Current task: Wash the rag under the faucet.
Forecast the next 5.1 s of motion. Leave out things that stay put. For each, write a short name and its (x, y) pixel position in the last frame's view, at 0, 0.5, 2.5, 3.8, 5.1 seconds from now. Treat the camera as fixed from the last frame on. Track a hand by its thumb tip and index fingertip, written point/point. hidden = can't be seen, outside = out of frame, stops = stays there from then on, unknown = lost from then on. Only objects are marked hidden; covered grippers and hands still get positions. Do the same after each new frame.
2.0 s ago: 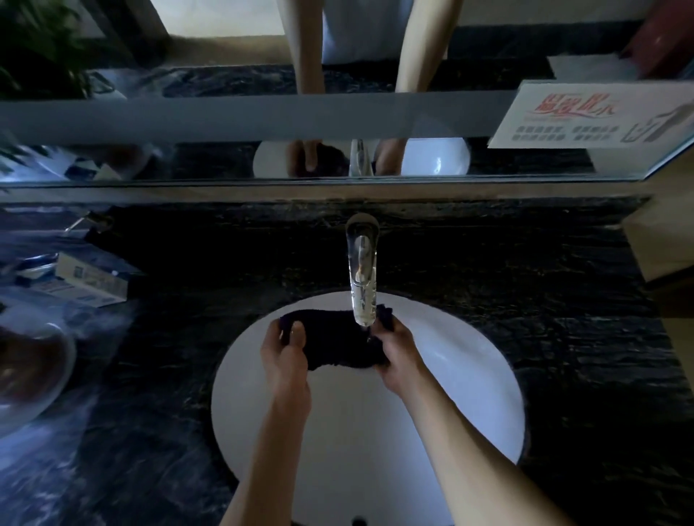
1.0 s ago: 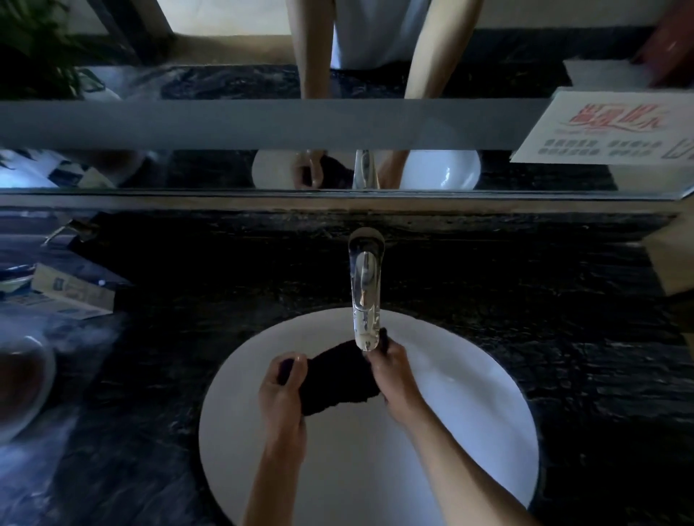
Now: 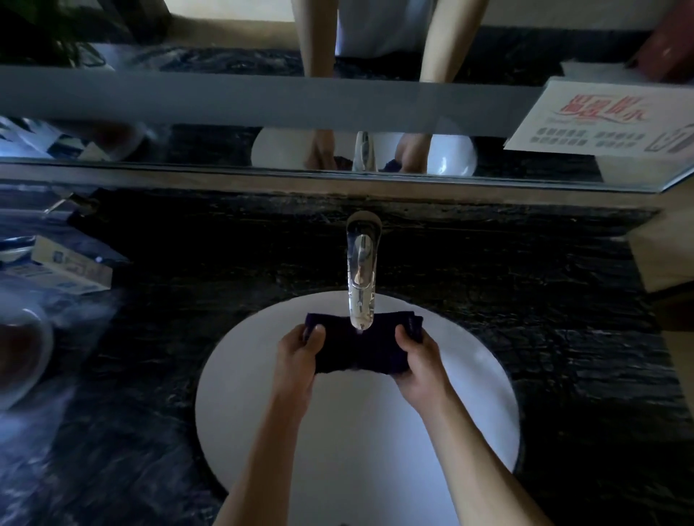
purple rag: (361, 345) (344, 346) (337, 352) (360, 345) (341, 352)
left hand: (321, 330)/(329, 331) (301, 331)/(314, 332) (249, 347)/(256, 347) (324, 327)/(331, 324) (320, 334)/(326, 335)
right hand: (394, 328)/(388, 320) (379, 326)/(372, 317) (359, 309)/(351, 324) (395, 321)/(390, 317) (363, 302)/(357, 317)

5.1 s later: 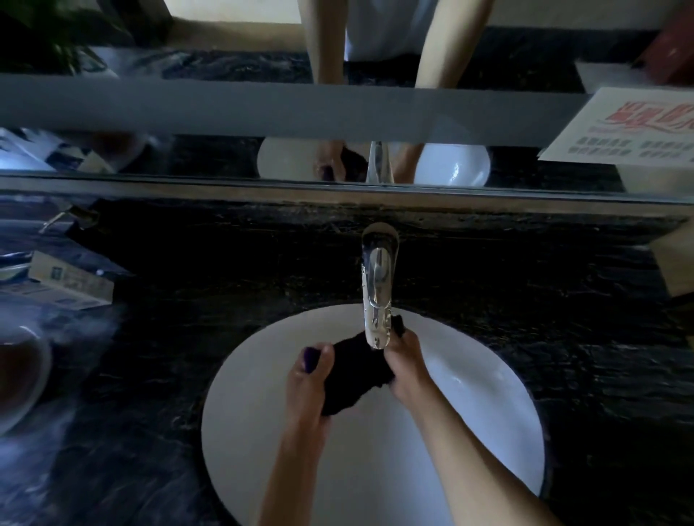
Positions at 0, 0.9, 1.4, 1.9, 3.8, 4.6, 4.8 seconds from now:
purple rag: (354, 369) (365, 360) (365, 364) (381, 365) (373, 388) (407, 364) (394, 361)
left hand: (332, 350)/(338, 351) (324, 331)/(337, 337) (321, 340)/(336, 344) (341, 332)/(354, 341) (363, 343)/(377, 350) (365, 344)/(375, 346) (349, 338)/(363, 344)
right hand: (376, 316)/(369, 332) (408, 332)/(390, 334) (409, 333)/(387, 335) (422, 340)/(402, 341) (368, 332)/(369, 340) (440, 352)/(430, 343) (432, 344)/(423, 334)

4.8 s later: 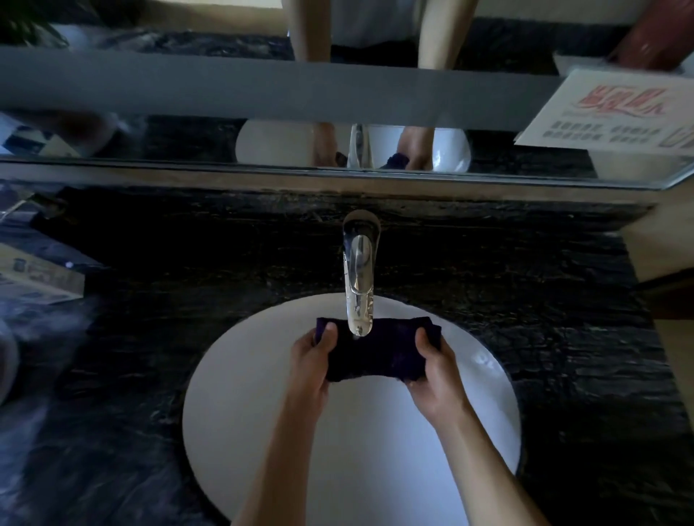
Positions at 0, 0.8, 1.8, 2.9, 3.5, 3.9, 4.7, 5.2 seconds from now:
purple rag: (377, 348) (361, 353) (368, 356) (335, 348) (327, 407) (359, 429) (366, 447) (367, 417)
left hand: (332, 327)/(347, 333) (320, 367)/(380, 356) (342, 338)/(362, 326) (322, 333)/(354, 320) (312, 394)/(335, 375) (350, 442)/(359, 391) (351, 424)/(409, 439) (406, 468)/(404, 434)
right hand: (415, 331)/(406, 321) (374, 337)/(367, 326) (405, 347)/(404, 343) (361, 297)/(352, 324) (382, 388)/(346, 384) (394, 394)/(356, 398) (357, 391)/(343, 392) (344, 381)/(374, 393)

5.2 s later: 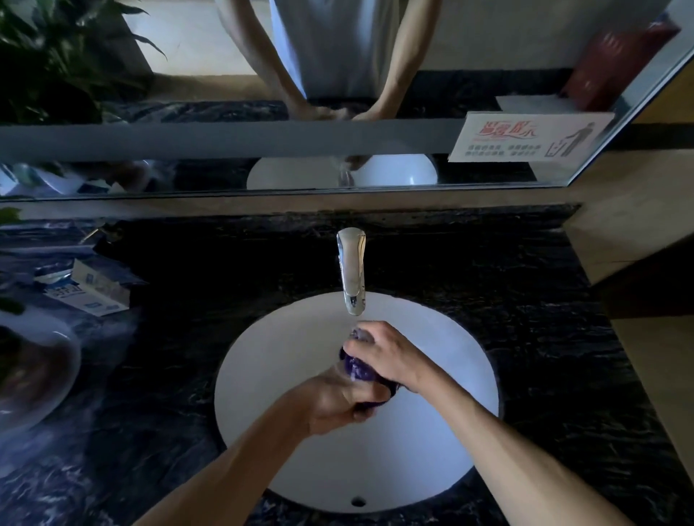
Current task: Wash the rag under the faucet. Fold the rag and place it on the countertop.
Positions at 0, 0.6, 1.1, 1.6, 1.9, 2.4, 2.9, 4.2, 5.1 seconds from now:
purple rag: (364, 369) (374, 377) (364, 382) (361, 380) (351, 366) (331, 385) (393, 413) (607, 438) (603, 470)
left hand: (396, 399)/(394, 380) (394, 378)/(391, 378) (379, 407)/(380, 410) (378, 398)/(375, 401) (352, 369)/(344, 356) (317, 369)/(315, 380) (354, 414)/(369, 395) (574, 453)/(561, 443) (594, 422)/(594, 389)
right hand: (345, 345)/(369, 352) (353, 344)/(371, 351) (347, 361)/(367, 354) (352, 361)/(359, 365) (361, 324)/(345, 349) (347, 377)/(336, 373) (440, 400)/(427, 393) (649, 435)/(664, 451) (639, 420)/(645, 422)

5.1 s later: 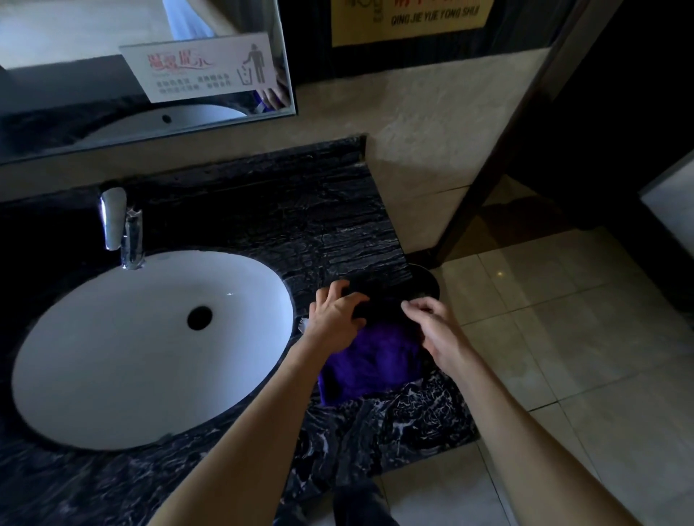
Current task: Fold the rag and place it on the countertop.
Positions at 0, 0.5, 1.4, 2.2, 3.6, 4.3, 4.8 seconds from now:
purple rag: (371, 356) (369, 348) (363, 341) (362, 342) (349, 268) (360, 309) (361, 310)
left hand: (362, 319)/(367, 292) (355, 316)/(354, 305) (312, 331)/(311, 332) (320, 303)/(319, 310) (322, 333)/(320, 333) (339, 389)/(331, 402) (322, 398)/(322, 403)
right hand: (398, 308)/(400, 308) (404, 315)/(402, 293) (393, 291)/(399, 289) (374, 290)/(380, 300) (415, 295)/(415, 296) (424, 371)/(435, 374) (432, 379)/(429, 375)

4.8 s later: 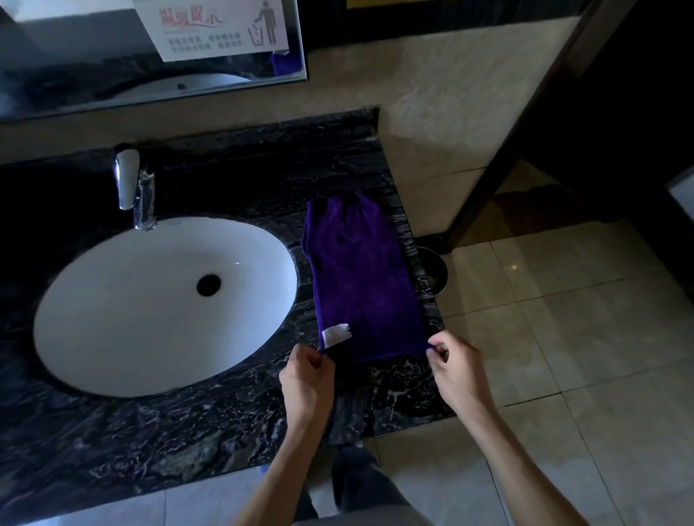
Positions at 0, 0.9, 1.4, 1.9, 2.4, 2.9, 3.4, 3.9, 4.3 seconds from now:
purple rag: (363, 282) (368, 297) (369, 299) (360, 276) (359, 270) (360, 271) (358, 293) (362, 295) (362, 301)
left hand: (320, 363)/(321, 367) (310, 304)/(302, 314) (315, 224)/(314, 211) (302, 203)/(299, 198) (301, 187)/(299, 186) (299, 220)/(296, 217) (310, 322)/(311, 314) (327, 341)/(321, 330) (315, 264)/(311, 256)
right hand: (430, 352)/(427, 348) (425, 300)/(423, 302) (356, 211)/(350, 196) (365, 192)/(370, 187) (371, 176)/(372, 175) (396, 196)/(398, 199) (409, 289)/(411, 289) (418, 312)/(420, 314) (390, 256)/(397, 256)

